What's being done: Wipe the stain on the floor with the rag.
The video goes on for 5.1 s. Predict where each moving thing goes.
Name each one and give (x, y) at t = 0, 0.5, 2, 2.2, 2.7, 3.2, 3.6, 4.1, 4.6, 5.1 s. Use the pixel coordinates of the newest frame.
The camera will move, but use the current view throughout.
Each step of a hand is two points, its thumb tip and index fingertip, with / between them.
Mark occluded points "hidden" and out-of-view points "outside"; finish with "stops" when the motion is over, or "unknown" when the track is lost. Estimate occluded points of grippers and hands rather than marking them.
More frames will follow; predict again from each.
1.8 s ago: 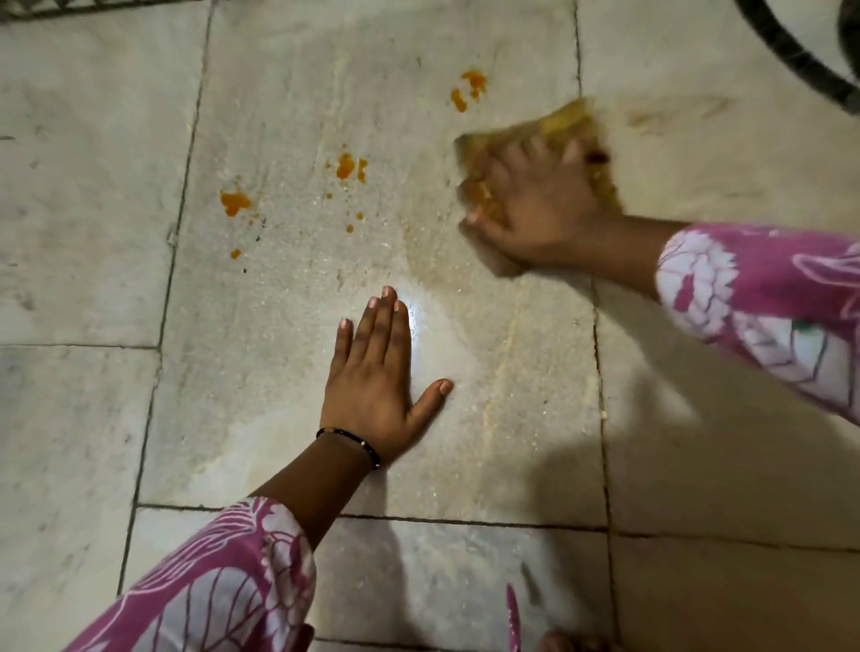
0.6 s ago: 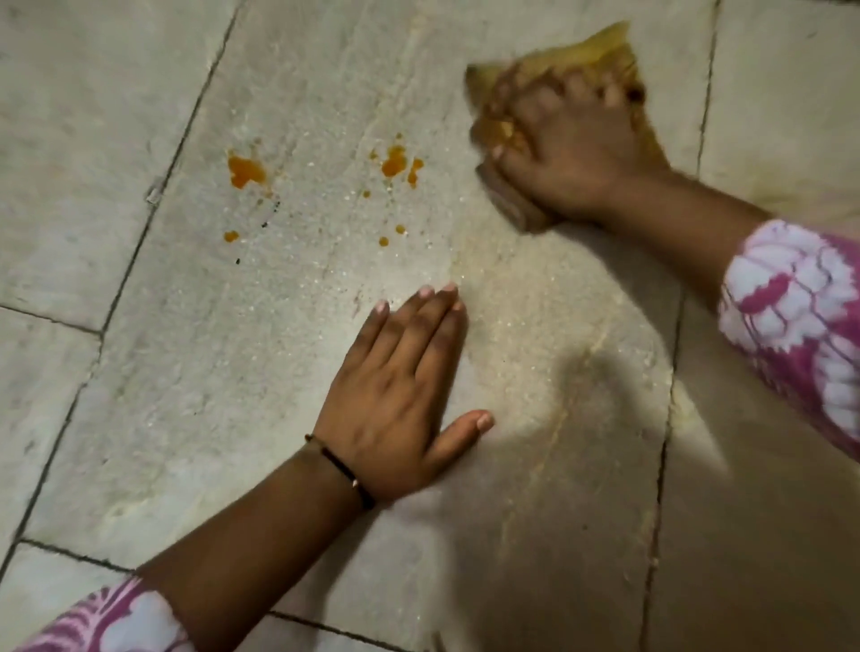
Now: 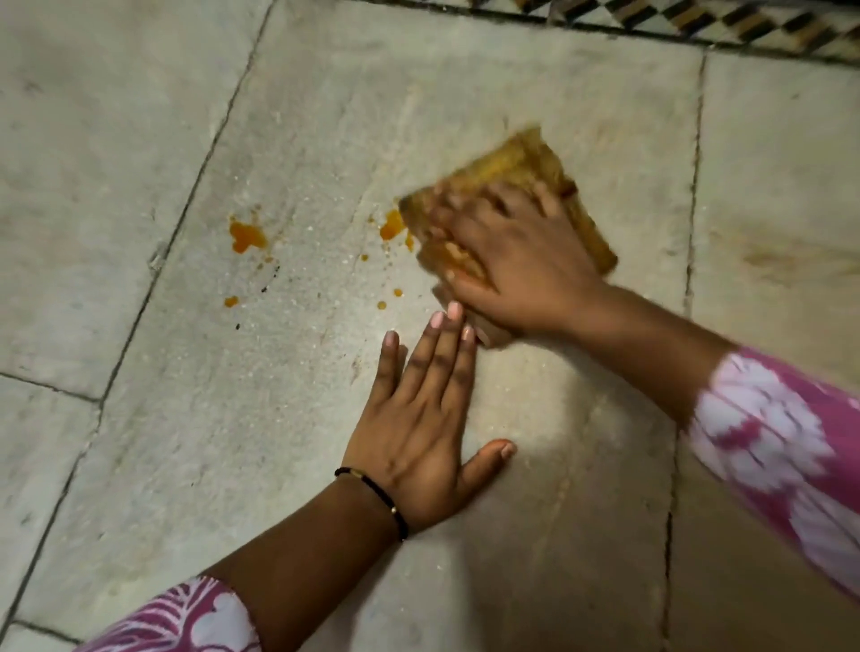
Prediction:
mustard yellow patterned rag: (508, 231) (533, 187) (645, 252) (578, 362) (487, 499) (285, 351) (433, 459) (381, 486) (348, 433) (409, 242)
left hand: (510, 429)/(463, 325) (507, 427)/(464, 329) (511, 432)/(472, 327) (445, 450)/(429, 326) outside/(90, 381) (130, 423)/(138, 327) (138, 416)/(142, 328) (148, 417)/(145, 329) (154, 422)/(146, 329) (163, 419)/(146, 329)
right hand: (445, 271)/(442, 203) (461, 190)/(470, 145) (578, 239)/(586, 181) (496, 386)/(490, 294) (444, 550)/(433, 416) (211, 369)/(235, 273) (370, 462)/(416, 368) (307, 491)/(368, 390) (277, 449)/(314, 345) (331, 243)/(384, 178)

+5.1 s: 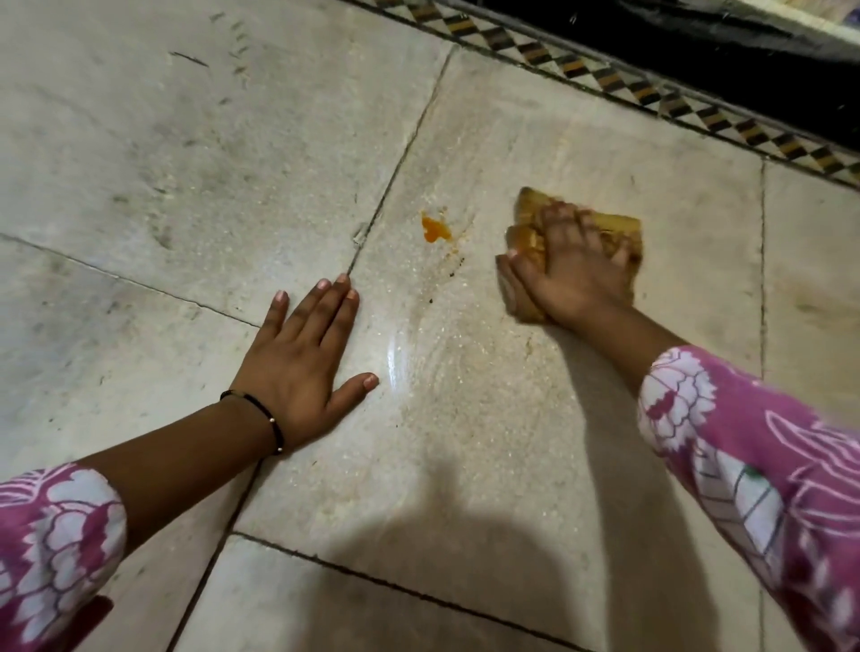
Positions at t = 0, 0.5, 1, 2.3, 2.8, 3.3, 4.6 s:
mustard yellow patterned rag: (570, 257) (567, 244) (587, 272) (564, 284) (593, 433) (439, 456) (464, 304)
left hand: (373, 369)/(349, 293) (374, 369)/(350, 292) (373, 369)/(348, 292) (359, 355)/(328, 277) (353, 345)/(318, 270) (345, 338)/(313, 266) (342, 332)/(326, 278)
right hand: (511, 247)/(547, 205) (505, 232)/(554, 192) (537, 255)/(581, 218) (515, 263)/(531, 223) (540, 420)/(537, 362) (398, 479)/(355, 437) (401, 287)/(415, 239)

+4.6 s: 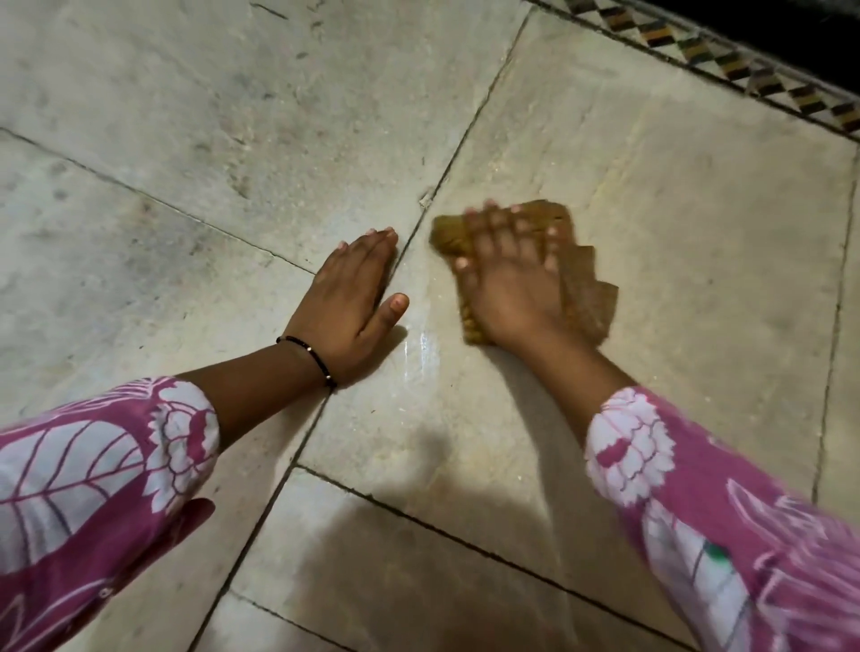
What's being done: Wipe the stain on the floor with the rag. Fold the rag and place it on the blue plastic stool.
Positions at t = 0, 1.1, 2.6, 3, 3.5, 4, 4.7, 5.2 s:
mustard yellow patterned rag: (524, 274) (705, 354) (495, 267) (720, 431) (619, 441) (637, 565) hidden hidden
left hand: (409, 289)/(392, 238) (435, 350)/(435, 273) (439, 353)/(403, 238) (437, 373)/(423, 268) (480, 433)/(480, 332) (557, 429)/(525, 322) unknown
right hand: (463, 253)/(480, 206) (659, 311)/(688, 281) (427, 275)/(426, 220) (659, 403)/(661, 355) (548, 465)/(547, 403) (623, 530)/(587, 495) unknown

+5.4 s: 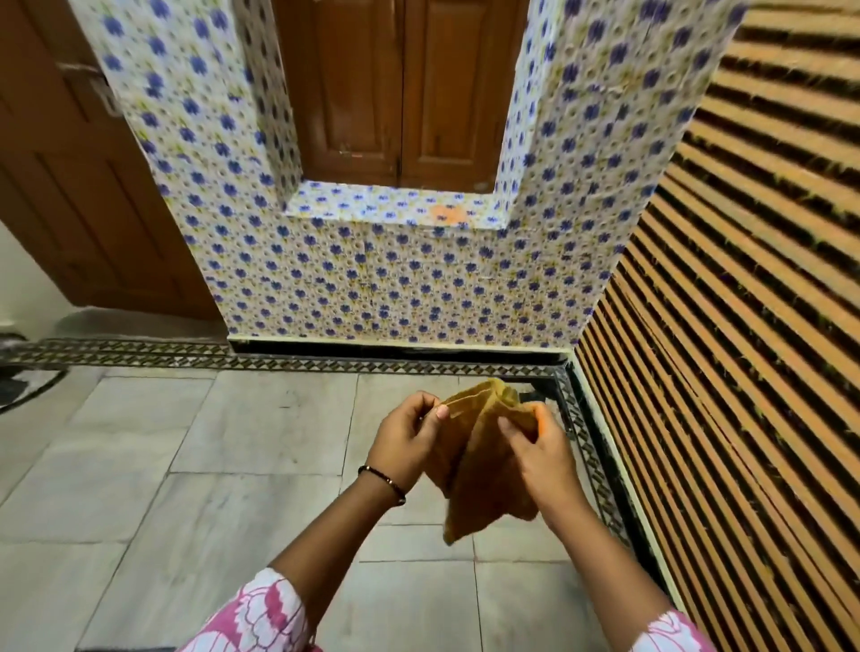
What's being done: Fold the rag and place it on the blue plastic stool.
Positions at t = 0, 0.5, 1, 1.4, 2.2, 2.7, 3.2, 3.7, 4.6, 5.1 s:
mustard yellow patterned rag: (480, 457) (512, 399) (492, 393) (502, 357) (531, 330) (550, 397) (521, 410) (512, 413) (544, 373) (556, 368)
left hand: (441, 407)/(446, 417) (478, 316)/(483, 308) (530, 273)/(531, 275) (438, 246)/(435, 249) (496, 282)/(499, 269) (546, 282)/(528, 263) (557, 311)/(566, 264) (533, 320)/(510, 278) (471, 292)/(494, 246) (550, 334)/(535, 335)
right hand: (500, 414)/(501, 413) (564, 390)/(566, 315) (503, 395)/(499, 369) (590, 372)/(599, 366) (581, 270)/(581, 267) (545, 287)/(544, 275) (563, 287)/(558, 300) (536, 339)/(539, 341) (571, 326)/(581, 294) (575, 238)/(584, 218)

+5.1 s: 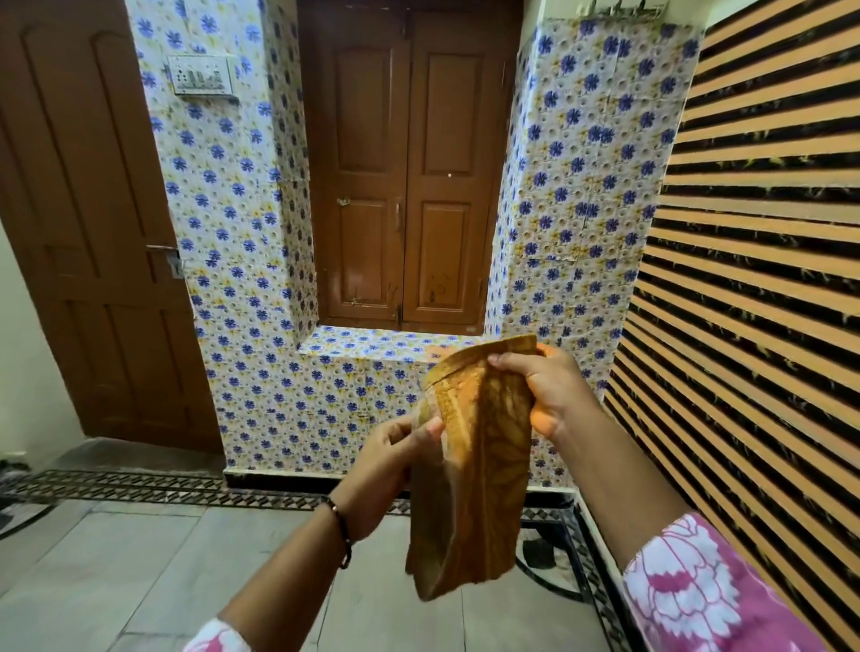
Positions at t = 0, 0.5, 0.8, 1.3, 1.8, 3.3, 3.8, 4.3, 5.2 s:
mustard yellow patterned rag: (470, 464) (492, 463) (460, 508) (491, 492) (500, 472) outside hidden hidden hidden
left hand: (450, 429)/(454, 436) (443, 383)/(467, 408) (432, 414)/(458, 451) (450, 438)/(437, 399) (453, 427)/(458, 398) outside unknown
right hand: (482, 363)/(491, 350) (524, 338)/(511, 357) (505, 444)/(494, 451) (519, 438)/(519, 411) (541, 447)/(544, 422) outside unknown

